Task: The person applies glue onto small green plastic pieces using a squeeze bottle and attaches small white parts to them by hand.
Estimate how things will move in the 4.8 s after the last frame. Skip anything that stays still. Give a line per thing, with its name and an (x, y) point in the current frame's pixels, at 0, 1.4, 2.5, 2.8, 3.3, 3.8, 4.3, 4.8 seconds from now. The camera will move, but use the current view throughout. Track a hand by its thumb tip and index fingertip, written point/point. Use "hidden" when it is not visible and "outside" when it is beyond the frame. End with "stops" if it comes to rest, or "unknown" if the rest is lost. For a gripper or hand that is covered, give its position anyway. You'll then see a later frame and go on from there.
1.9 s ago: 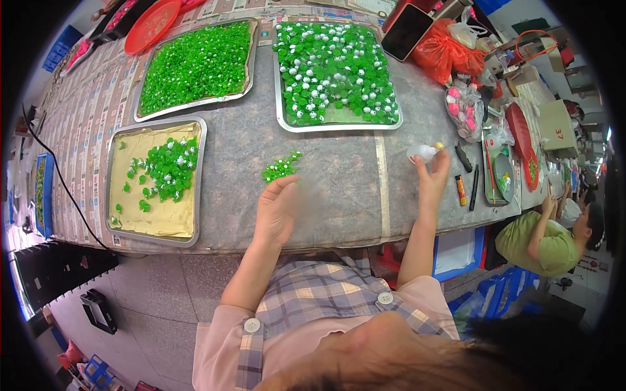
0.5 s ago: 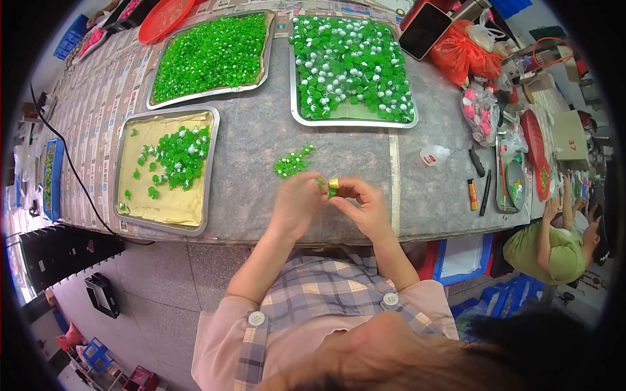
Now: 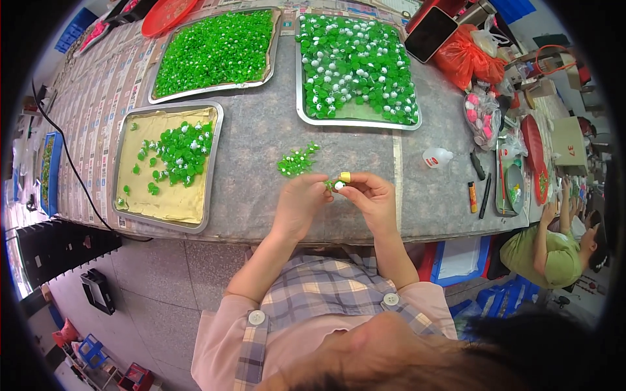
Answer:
translucent glue squeeze bottle: (437, 157) (437, 157) (437, 157) (437, 157) (437, 157) (438, 157) (401, 180) (385, 193)
small green and white plastic piece: (335, 185) (339, 195) (241, 160) (218, 173) (184, 195) stops
small green and white plastic piece: hidden hidden hidden (311, 152) (331, 190) (309, 175) (321, 182) (319, 185)
left hand: (320, 184)/(324, 177) (334, 197)/(334, 190) (236, 166)/(234, 162) (171, 177)/(165, 173) (326, 194)/(331, 182) (304, 177)/(303, 172) (314, 182)/(315, 175) (314, 185)/(318, 179)
right hand: (344, 190)/(344, 177) (346, 197)/(341, 181) (331, 162)/(327, 150) (323, 165)/(321, 149) (336, 191)/(334, 167) (434, 161)/(453, 155) (394, 186)/(401, 166) (384, 205)/(397, 180)

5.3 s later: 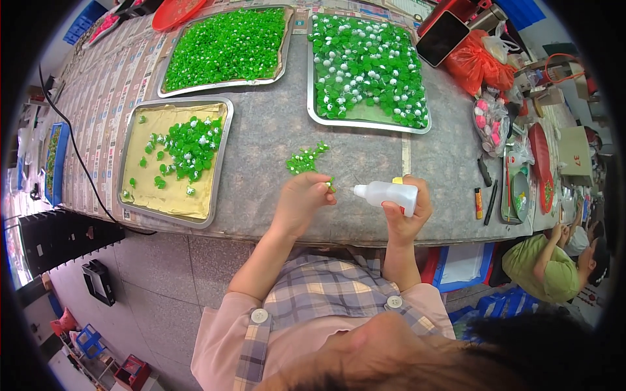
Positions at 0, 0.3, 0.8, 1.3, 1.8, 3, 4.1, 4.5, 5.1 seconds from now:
translucent glue squeeze bottle: (388, 195) (395, 195) (395, 196) (414, 187) (443, 163) stops
small green and white plastic piece: (330, 185) (329, 184) (328, 180) (328, 179) hidden (342, 185) (344, 185) (346, 191) (346, 195)
right hand: (382, 203)/(400, 185) (387, 202)/(405, 184) (391, 202)/(405, 186) (408, 192)/(422, 180) (438, 163)/(449, 154) (352, 185)/(353, 175) (355, 189)/(354, 178) (355, 192)/(353, 178) (353, 196)/(348, 183)

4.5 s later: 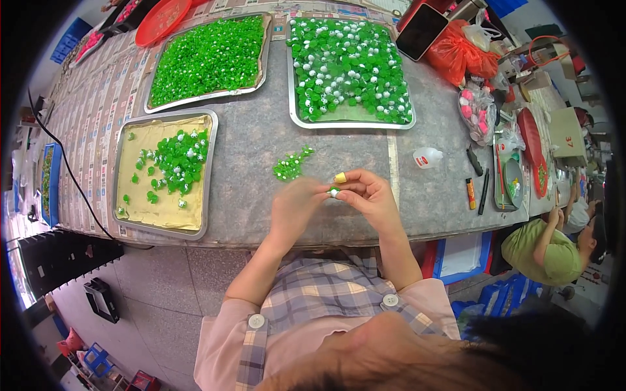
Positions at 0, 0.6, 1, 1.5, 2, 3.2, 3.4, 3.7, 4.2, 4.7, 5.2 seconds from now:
translucent glue squeeze bottle: (426, 157) (426, 157) (426, 157) (426, 157) (426, 157) (426, 157) (426, 157) (426, 157) (426, 157) (426, 157) (406, 178)
small green and white plastic piece: (334, 193) (334, 196) (336, 194) (334, 192) (335, 194) (272, 169) (175, 172) hidden hidden hidden hidden
small green plastic piece: hidden hidden hidden hidden hidden (308, 151) (308, 151) (307, 150) (326, 186) (318, 183) (319, 186)
left hand: (324, 194)/(327, 187) (327, 196)/(327, 192) (328, 196)/(328, 190) (330, 197)/(328, 192) (328, 198)/(326, 191) (266, 174)/(267, 174) (183, 173)/(176, 168) (239, 170)/(234, 163) (326, 193)/(324, 180) (313, 186)/(313, 180) (314, 188)/(315, 181)
right hand: (342, 193)/(340, 179) (341, 197)/(335, 184) (341, 198)/(336, 183) (341, 193)/(334, 182) (347, 193)/(338, 184) (340, 179)/(337, 168) (330, 155)/(326, 144) (314, 146)/(313, 141) (334, 185)/(334, 181) (435, 161)/(449, 155) (397, 189)/(409, 167)

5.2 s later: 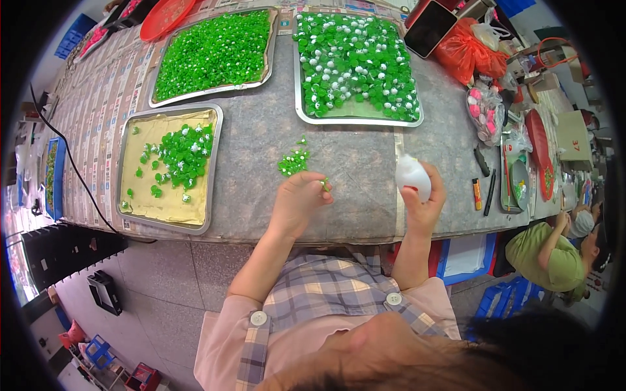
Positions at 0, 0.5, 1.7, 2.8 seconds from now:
translucent glue squeeze bottle: (413, 177) (389, 196) (388, 191) (426, 157)
small green plastic piece: (324, 183) (324, 185) (324, 184) (312, 177)
left hand: (319, 185)/(321, 178) (318, 181)/(322, 178) (317, 180)/(321, 180) (307, 180)/(310, 173)
right hand: (402, 188)/(416, 166) (379, 214)/(401, 177) (379, 198)/(402, 175) (423, 159)/(431, 147)

